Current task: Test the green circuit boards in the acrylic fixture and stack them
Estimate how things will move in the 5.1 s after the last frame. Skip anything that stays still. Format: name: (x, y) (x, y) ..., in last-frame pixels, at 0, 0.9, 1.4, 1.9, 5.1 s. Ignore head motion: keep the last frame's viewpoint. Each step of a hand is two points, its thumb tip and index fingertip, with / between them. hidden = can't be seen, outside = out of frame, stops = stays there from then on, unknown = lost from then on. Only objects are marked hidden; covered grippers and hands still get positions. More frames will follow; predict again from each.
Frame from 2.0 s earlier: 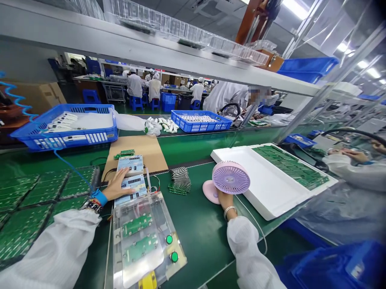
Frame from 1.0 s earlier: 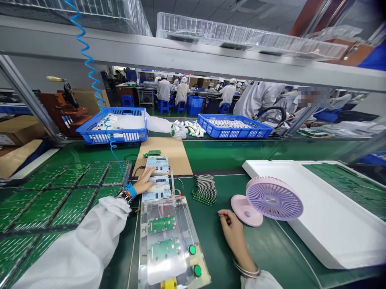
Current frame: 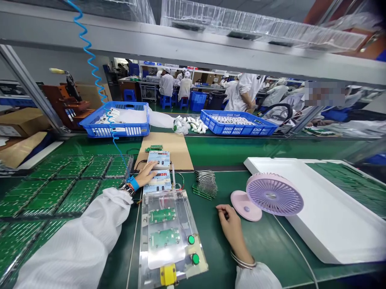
clear acrylic fixture lid: (165, 231) (165, 231) (165, 231) (164, 230) (160, 176)
green circuit board: (162, 215) (162, 215) (162, 215) (162, 215) (172, 221)
green circuit board: (165, 238) (165, 238) (165, 238) (165, 238) (172, 224)
right hand: (220, 210)/(216, 209) (221, 217)/(217, 214) unknown

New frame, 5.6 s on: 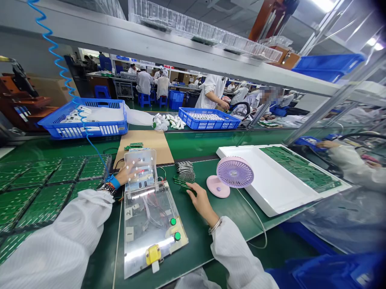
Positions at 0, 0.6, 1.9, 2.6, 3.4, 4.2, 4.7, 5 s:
left hand: (141, 169)/(142, 164) (141, 170)/(140, 159) (141, 169)/(141, 160) (5, 195)/outside (28, 200)/(32, 186) (70, 213)/(71, 197) (69, 221)/(78, 206) (71, 225)/(76, 208)
right hand: (188, 189)/(184, 184) (185, 186)/(181, 186) (185, 177)/(184, 169) (187, 175)/(187, 168) (187, 175)/(186, 170) stops

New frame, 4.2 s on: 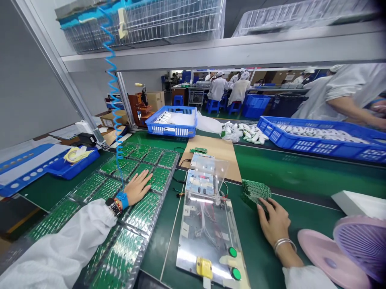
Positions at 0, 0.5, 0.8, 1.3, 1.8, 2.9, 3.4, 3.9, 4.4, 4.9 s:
green circuit board: hidden hidden (146, 190) (149, 190) (195, 222) (203, 212) (204, 213) stops
green circuit board: hidden hidden (146, 191) (148, 191) (199, 217) (213, 206) (229, 202) stops
left hand: (150, 185)/(152, 174) (150, 190)/(155, 183) (150, 194)/(153, 184) (150, 193)/(151, 186) (203, 225)/(203, 211) (198, 217)/(205, 195) (196, 214)/(200, 208) (198, 216)/(200, 208) (193, 214)/(197, 201) (194, 215)/(197, 200)
right hand: (258, 206)/(259, 199) (258, 206)/(258, 199) (258, 206)/(258, 199) (262, 204)/(260, 196) (206, 230)/(199, 210) (216, 216)/(215, 213) (234, 214)/(235, 203) stops

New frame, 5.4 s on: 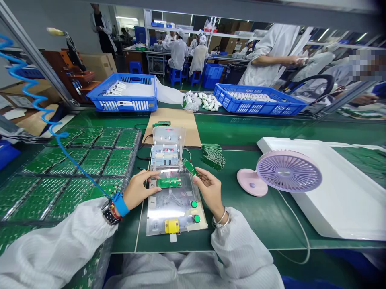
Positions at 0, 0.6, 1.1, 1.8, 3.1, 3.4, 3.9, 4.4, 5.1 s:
clear acrylic fixture lid: (168, 146) (168, 146) (168, 146) (168, 146) (167, 187) (169, 192) stops
green circuit board: (189, 167) (174, 197) (170, 201) stops
left hand: (160, 187)/(161, 172) (159, 188)/(162, 173) (159, 188)/(162, 175) (159, 188)/(163, 175) (150, 171)/(148, 174) (151, 173)/(149, 176) (158, 179)/(150, 183) stops
right hand: (194, 177)/(194, 168) (180, 206)/(175, 191) (176, 209)/(170, 196) (177, 206)/(172, 192) (181, 201)/(179, 189) (178, 209)/(177, 188) (176, 212)/(173, 187) (175, 210)/(171, 193) (168, 163)/(170, 137)

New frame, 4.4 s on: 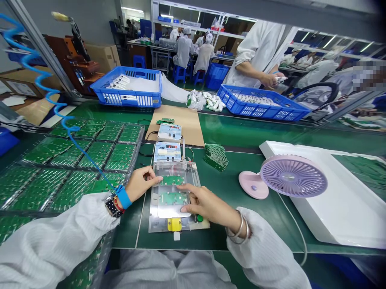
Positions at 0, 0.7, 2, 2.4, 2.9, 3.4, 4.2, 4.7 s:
right hand: (179, 208)/(175, 191) (171, 161)/(174, 135) (165, 161)/(170, 133) (165, 163)/(170, 134) (167, 164)/(169, 135) (166, 149)/(171, 129) (187, 161)/(184, 154) (186, 163)/(182, 158)

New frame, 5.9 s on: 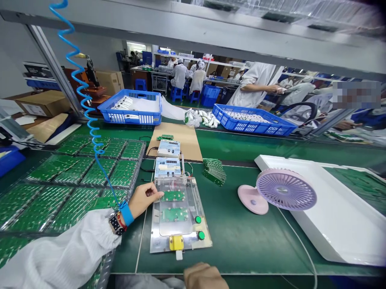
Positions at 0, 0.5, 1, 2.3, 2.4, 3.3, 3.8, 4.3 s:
clear acrylic fixture lid: (174, 208) (174, 208) (174, 208) (177, 191) (178, 184) (177, 180) (178, 182) (178, 190)
green circuit board: (173, 196) (173, 196) (173, 196) (173, 196) (173, 196) (172, 214) (219, 190) (211, 175)
green circuit board: (174, 215) (174, 215) (174, 215) (174, 215) (174, 215) (172, 217) (219, 192) (211, 176)
left hand: (164, 192)/(156, 197) (162, 190)/(154, 198) (162, 189)/(154, 198) (156, 190)/(161, 192) (158, 191)/(161, 188) (159, 193)/(165, 184) (159, 192)/(164, 184) (161, 193)/(165, 191)

